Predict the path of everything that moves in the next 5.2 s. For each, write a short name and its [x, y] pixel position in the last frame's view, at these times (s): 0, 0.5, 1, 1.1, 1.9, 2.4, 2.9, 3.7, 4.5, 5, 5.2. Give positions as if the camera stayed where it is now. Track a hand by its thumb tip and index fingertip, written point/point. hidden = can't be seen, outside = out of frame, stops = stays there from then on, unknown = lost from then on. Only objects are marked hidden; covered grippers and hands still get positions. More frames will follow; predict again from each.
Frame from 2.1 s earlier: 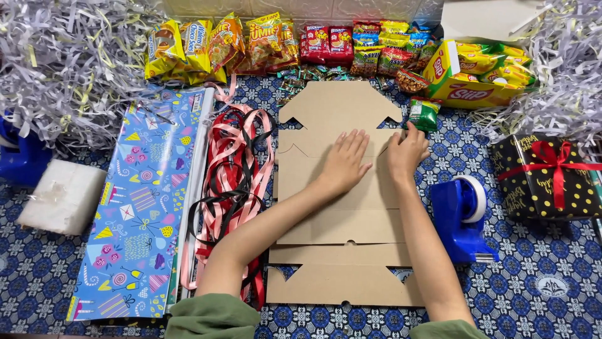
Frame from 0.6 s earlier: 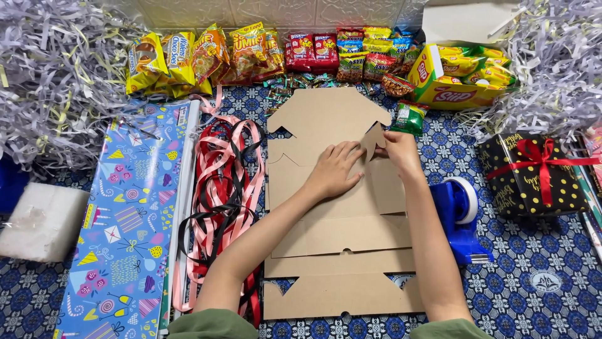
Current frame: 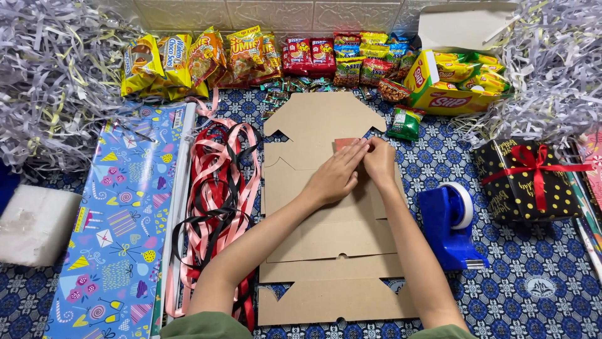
left hand: [355, 175]/[368, 146] [362, 174]/[363, 152] [362, 179]/[363, 153] [360, 179]/[361, 153] [361, 180]/[357, 158] [362, 181]/[356, 159] [361, 182]/[359, 157] [362, 182]/[364, 159] [292, 150]/[288, 146] [270, 149]/[263, 152] [278, 146]/[270, 148]
right hand: [365, 145]/[363, 148] [370, 136]/[371, 139] [364, 140]/[372, 142] [362, 141]/[370, 143] [360, 146]/[370, 149] [362, 158]/[372, 160] [362, 162]/[369, 163] [373, 155]/[379, 152] [349, 167]/[353, 144] [352, 168]/[331, 162] [349, 169]/[333, 166]

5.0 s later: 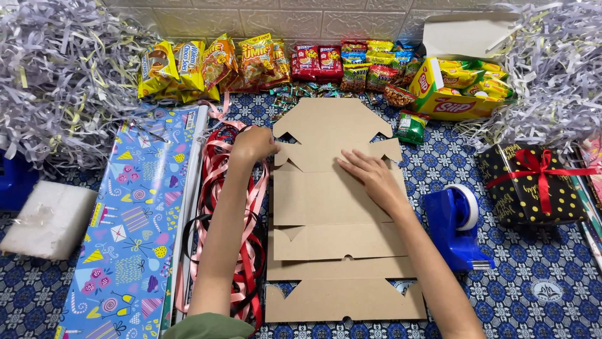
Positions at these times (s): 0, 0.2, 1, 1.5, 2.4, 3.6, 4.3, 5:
left hand: [278, 151]/[271, 153] [287, 148]/[279, 149] [302, 157]/[309, 140] [311, 159]/[305, 156] [301, 160]/[302, 164] [312, 191]/[306, 163] [310, 190]/[295, 157] [311, 190]/[297, 155]
right hand: [358, 169]/[338, 163] [356, 170]/[339, 167] [320, 159]/[323, 161] [320, 154]/[325, 147] [320, 156]/[327, 155] [306, 165]/[300, 157] [309, 159]/[300, 152] [317, 185]/[300, 165]

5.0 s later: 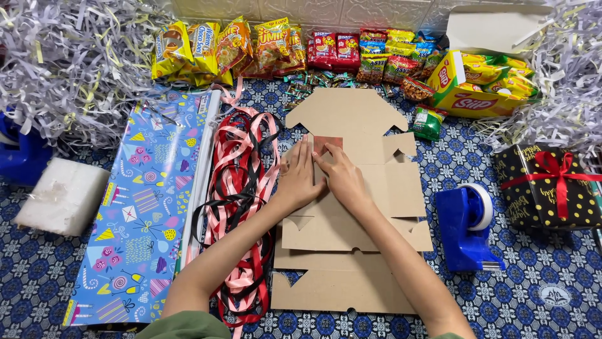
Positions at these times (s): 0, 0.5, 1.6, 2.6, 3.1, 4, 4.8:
flat brown cardboard box blank with printed side: [351, 186] [350, 186] [352, 187] [348, 213] [350, 216] [349, 200] [350, 200]
left hand: [323, 182]/[310, 145] [323, 181]/[310, 145] [328, 184]/[348, 173] [299, 175]/[306, 168] [331, 188]/[327, 175] [358, 192]/[358, 166] [359, 189]/[358, 171]
right hand: [329, 177]/[313, 156] [329, 177]/[313, 163] [390, 140]/[399, 136] [391, 176]/[391, 168] [389, 177]/[390, 169] [366, 113]/[373, 105] [354, 115]/[361, 105]

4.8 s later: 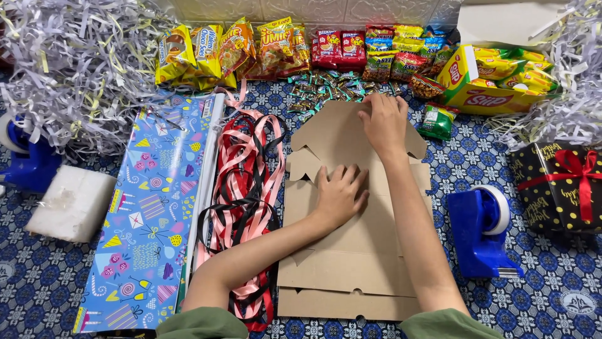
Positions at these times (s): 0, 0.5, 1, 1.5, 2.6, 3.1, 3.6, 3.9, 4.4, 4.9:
flat brown cardboard box blank with printed side: [357, 203] [357, 211] [358, 221] [357, 222] [359, 222] [358, 220] [357, 221] [357, 221] [358, 221] [362, 222]
left hand: [367, 192]/[365, 173] [362, 203]/[363, 173] [372, 204]/[355, 188] [357, 221]/[347, 218] [358, 193]/[352, 170] [358, 194]/[349, 164] [348, 193]/[340, 165] [348, 194]/[336, 165] [345, 196]/[337, 166] [338, 245]/[352, 184]
right hand: [360, 115]/[367, 105] [370, 143]/[370, 140] [372, 171]/[362, 162] [375, 213]/[355, 187] [377, 191]/[366, 171] [370, 182]/[361, 170] [372, 182]/[376, 169] [377, 181]/[384, 169] [377, 185]/[386, 166] [402, 185]/[407, 166]

